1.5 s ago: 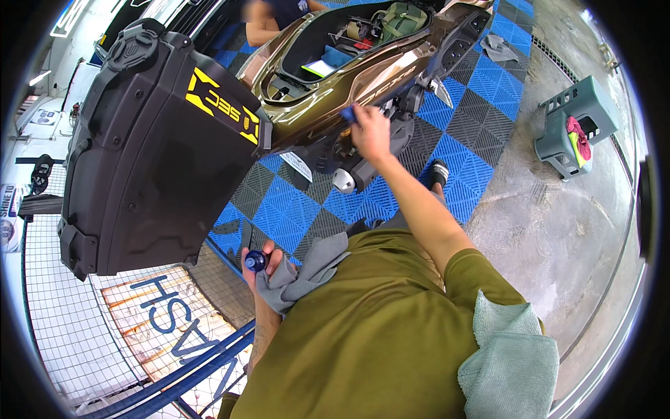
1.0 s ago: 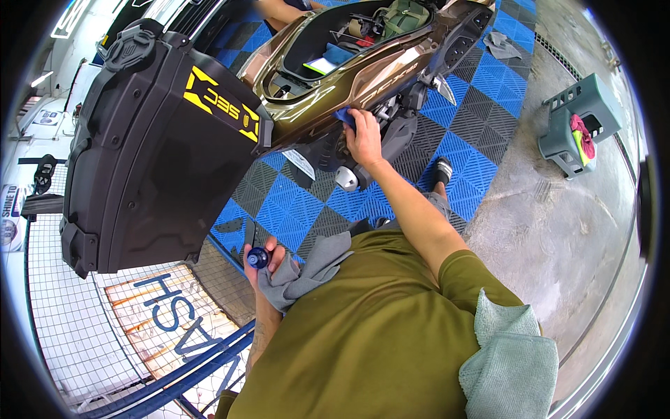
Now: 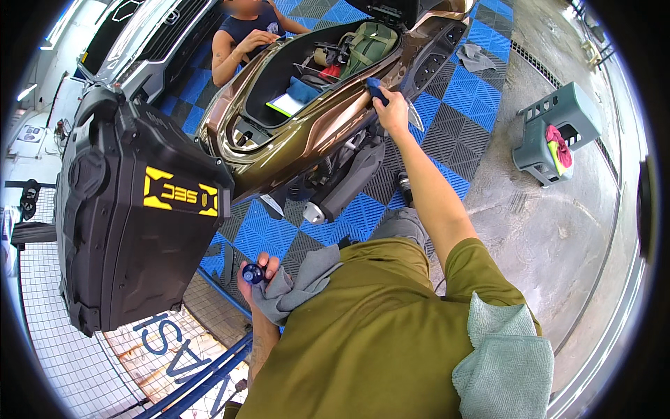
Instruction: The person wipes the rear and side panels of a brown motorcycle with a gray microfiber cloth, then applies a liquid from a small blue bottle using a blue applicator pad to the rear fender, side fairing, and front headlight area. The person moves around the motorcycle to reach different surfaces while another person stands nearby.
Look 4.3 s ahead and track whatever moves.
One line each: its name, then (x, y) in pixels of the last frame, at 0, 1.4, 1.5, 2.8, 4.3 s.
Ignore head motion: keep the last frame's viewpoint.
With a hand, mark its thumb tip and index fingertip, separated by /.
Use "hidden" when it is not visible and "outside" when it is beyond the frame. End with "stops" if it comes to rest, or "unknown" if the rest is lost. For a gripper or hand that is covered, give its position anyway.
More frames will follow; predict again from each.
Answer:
blue applicator pad: (376, 90) (375, 98) (375, 91) (300, 128) hidden
small blue bottle: (253, 273) (308, 173) (305, 185) (277, 263) (282, 304)
gray microfiber cloth: (296, 284) (359, 204) (358, 208) (330, 254) (328, 290)
left hand: (240, 261)/(259, 264) (283, 153)/(311, 157) (277, 168)/(311, 169) (253, 260)/(278, 246) (260, 308)/(278, 290)
right hand: (372, 103)/(378, 89) (380, 89)/(368, 99) (378, 82)/(371, 90) (308, 127)/(314, 122) (235, 154)/(234, 150)

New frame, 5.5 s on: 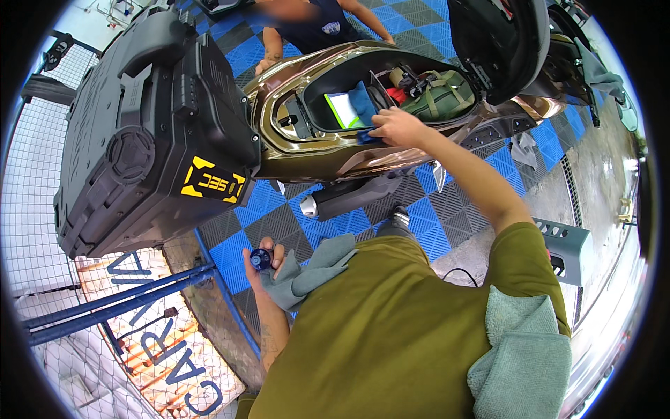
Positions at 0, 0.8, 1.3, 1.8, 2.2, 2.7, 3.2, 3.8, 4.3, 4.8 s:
blue applicator pad: (367, 136) (382, 137) (403, 142) (415, 139) (424, 139) (418, 141) (464, 143) (473, 269) (459, 234) (412, 219)
small blue bottle: (261, 259) (278, 241) (307, 229) (319, 218) (329, 215) (341, 227) (321, 252) (376, 306) (384, 280) (375, 227)
gray microfiber cloth: (309, 271) (329, 257) (361, 243) (372, 236) (381, 238) (392, 244) (369, 271) (377, 319) (397, 285) (393, 260)
left hand: (240, 248)/(266, 246) (258, 229)/(286, 227) (286, 215)/(316, 215) (299, 204)/(329, 205) (310, 200)/(340, 203) (321, 210)/(350, 213) (304, 231)/(330, 241) (383, 293)/(387, 298) (379, 269)/(389, 266) (366, 222)/(371, 223)
right hand: (383, 142)/(370, 136) (396, 144)/(395, 139) (395, 143)/(402, 138) (429, 142)/(416, 135) (438, 143)/(427, 135) (435, 146)/(426, 136) (462, 146)/(462, 135) (481, 264)/(470, 264) (464, 233)/(454, 233) (417, 214)/(408, 216)

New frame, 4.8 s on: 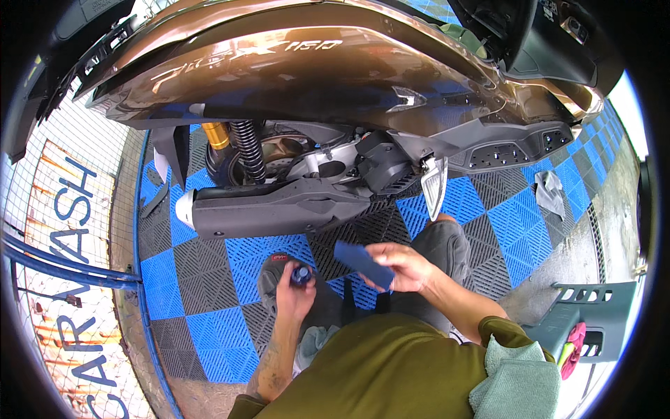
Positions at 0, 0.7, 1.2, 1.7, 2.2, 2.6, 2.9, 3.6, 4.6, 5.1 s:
blue applicator pad: (363, 265) (359, 231) (460, 67) (430, 68) (176, 78) (383, 105) (183, 100) (320, 130) (333, 128) (346, 128)
small blue bottle: (301, 275) (319, 219) (291, 245) (271, 249) (338, 266) (353, 274) (365, 278) (361, 274) (363, 272) (349, 270)
left hand: (286, 263)/(296, 266) (321, 198)/(311, 206) (273, 256)/(290, 236) (256, 267)/(271, 225) (351, 283)/(350, 260) (364, 285)/(364, 271) (370, 291)/(374, 280) (368, 287)/(370, 276) (370, 284)/(372, 274) (358, 283)/(360, 271)
right hand: (376, 256)/(356, 259) (374, 232)/(357, 233) (444, 74)/(463, 65) (416, 84)/(438, 69) (197, 108)/(194, 94) (370, 118)/(384, 97) (218, 111)/(193, 97) (355, 143)/(359, 137) (363, 152)/(364, 146) (373, 150)/(363, 138)

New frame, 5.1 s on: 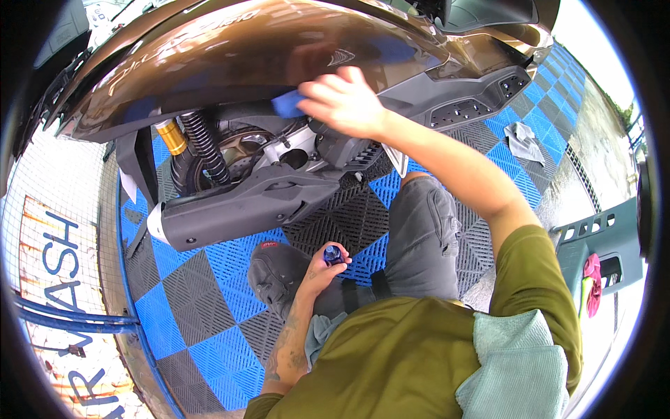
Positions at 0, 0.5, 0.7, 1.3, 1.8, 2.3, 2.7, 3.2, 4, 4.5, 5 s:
blue applicator pad: (290, 103) (338, 75) (416, 61) (431, 63) (437, 58) (308, 63) (279, 55) (418, 40) (387, 15) (399, 19) (372, 6)
small blue bottle: (333, 256) (324, 260) (313, 261) (325, 230) (314, 249) (304, 251) (312, 253) stops
left hand: (345, 267)/(344, 254) (337, 270)/(334, 256) (328, 271)/(323, 255) (343, 237)/(335, 220) (330, 256)/(321, 242) (320, 256)/(310, 242) (328, 261)/(320, 246) stops
right hand: (322, 118)/(308, 108) (341, 97)/(350, 73) (405, 65)/(418, 64) (420, 63)/(431, 63) (426, 58)/(437, 61) (321, 84)/(328, 68) (287, 83)/(293, 61) (409, 42)/(418, 42) (384, 25)/(383, 20) (392, 23)/(399, 29) (373, 4)/(381, 18)

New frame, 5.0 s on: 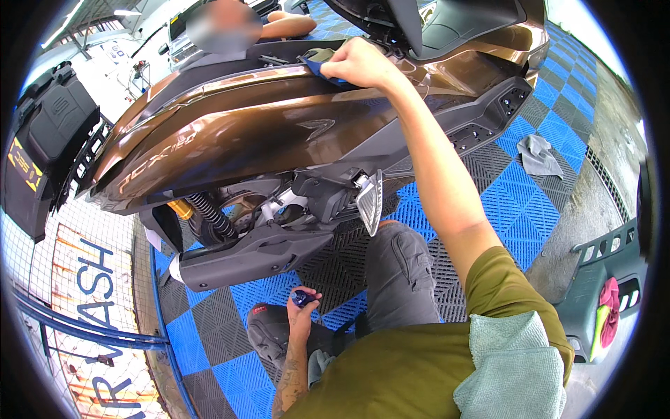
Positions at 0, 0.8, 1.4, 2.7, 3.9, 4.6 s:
blue applicator pad: (318, 69) (338, 73) (387, 67) (357, 74) (347, 89) (394, 100)
small blue bottle: (303, 299) (300, 292) (307, 292) (290, 302) (291, 300) (289, 309)
left hand: (317, 303)/(310, 291) (313, 298)/(307, 286) (320, 296)/(314, 285) (305, 304)/(301, 296) (306, 304)/(300, 294) (302, 308)/(295, 298)
right hand: (316, 69)/(334, 76) (336, 79)/(337, 72) (386, 77)/(390, 66) (354, 82)/(361, 80) (346, 111)/(351, 95) (386, 110)/(397, 100)

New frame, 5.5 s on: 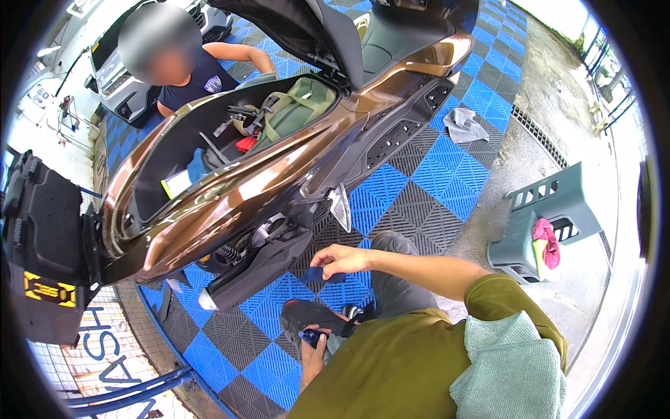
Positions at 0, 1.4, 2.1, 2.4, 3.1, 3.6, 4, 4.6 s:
blue applicator pad: (322, 274) (530, 141) (573, 65) (581, 68) (534, 4) outside outside outside
small blue bottle: (312, 337) (432, 208) (532, 73) (545, 50) (533, 1) outside outside outside
gray microfiber cloth: (334, 347) (452, 278) (536, 90) (547, 59) (539, 8) outside outside outside
left hand: (324, 335)/(317, 325) (394, 169)/(448, 200) (528, 62)/(538, 79) (544, 45)/(550, 56) outside/(536, 5) outside outside outside
right hand: (325, 277)/(314, 273) (543, 129)/(519, 129) (580, 68)/(572, 64) (588, 70)/(580, 68) (536, 4)/(533, 4) outside outside outside

